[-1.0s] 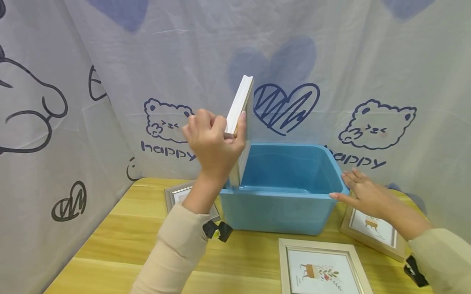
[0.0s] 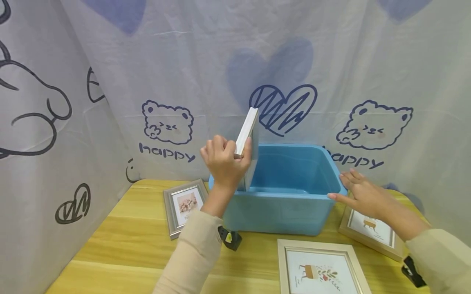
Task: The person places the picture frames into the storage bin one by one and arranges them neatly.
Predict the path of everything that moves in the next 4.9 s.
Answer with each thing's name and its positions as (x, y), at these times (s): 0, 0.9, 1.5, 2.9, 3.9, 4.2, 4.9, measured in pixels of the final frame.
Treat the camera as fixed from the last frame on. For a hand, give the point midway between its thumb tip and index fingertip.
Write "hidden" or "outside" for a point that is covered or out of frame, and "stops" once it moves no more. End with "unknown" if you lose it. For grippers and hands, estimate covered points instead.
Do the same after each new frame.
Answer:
white picture frame: (248, 155) (240, 168) (235, 171) (235, 172) (233, 174) stops
left hand: (238, 146) (230, 162) (223, 162) (225, 168) (224, 161) (213, 145) (191, 164)

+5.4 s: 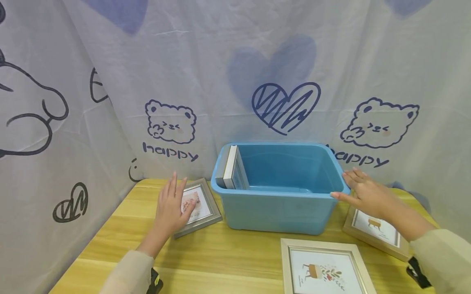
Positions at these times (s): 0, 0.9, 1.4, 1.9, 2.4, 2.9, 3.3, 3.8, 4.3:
gray picture frame with pink flower print: (194, 207) (194, 207) (193, 206) (193, 208) (192, 209) (192, 212) (192, 214) (192, 218) (192, 221)
left hand: (191, 187) (196, 217) (195, 225) (195, 227) (197, 230) (197, 236) (198, 240) (200, 245) (202, 250)

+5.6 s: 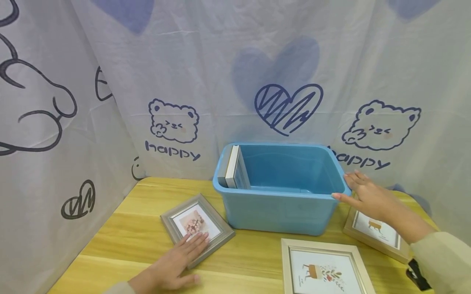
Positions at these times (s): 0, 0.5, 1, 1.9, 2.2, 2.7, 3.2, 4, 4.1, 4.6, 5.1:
gray picture frame with pink flower print: (197, 228) (197, 228) (197, 228) (198, 229) (197, 230) (196, 233) (194, 233) (192, 227) (191, 225) (190, 221) (189, 219)
left hand: (205, 250) (183, 213) (172, 207) (170, 213) (169, 217) (167, 223) (163, 220) (159, 208) (159, 206) (159, 198) (160, 196)

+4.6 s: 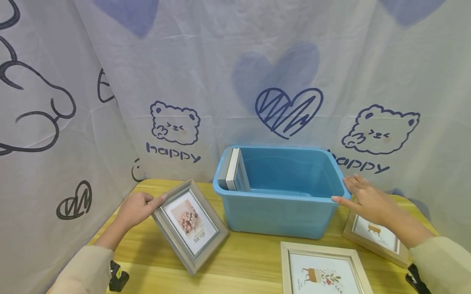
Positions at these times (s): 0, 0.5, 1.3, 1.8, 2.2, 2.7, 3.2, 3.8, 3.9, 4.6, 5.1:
gray picture frame with pink flower print: (191, 223) (190, 221) (189, 214) (183, 212) (181, 203) (176, 196) (175, 179) (187, 161) (190, 159) (210, 142) (229, 137)
left hand: (159, 200) (161, 197) (173, 192) (172, 190) (167, 182) (166, 168) (165, 145) (177, 125) (178, 122) (196, 106) (213, 104)

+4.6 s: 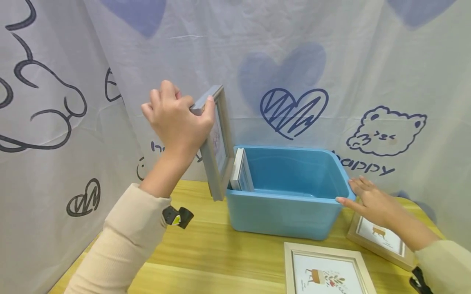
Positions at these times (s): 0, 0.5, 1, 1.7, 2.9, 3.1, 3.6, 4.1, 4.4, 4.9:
gray picture frame with pink flower print: (216, 141) (235, 136) (249, 137) (259, 148) (264, 165) (263, 168) (260, 169) (255, 170) stops
left hand: (202, 105) (219, 104) (236, 111) (253, 128) (260, 155) (259, 158) (254, 162) (247, 169) (246, 172) (246, 175)

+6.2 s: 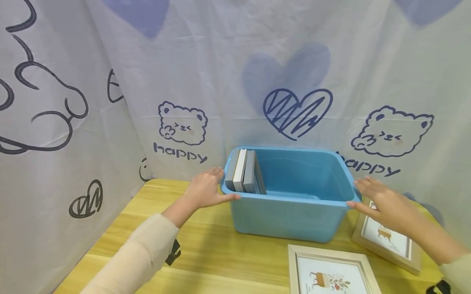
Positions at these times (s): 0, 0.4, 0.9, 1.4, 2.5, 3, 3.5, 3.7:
right hand: (344, 190) (357, 190) (363, 225) (369, 244) (366, 277) (361, 285) unknown

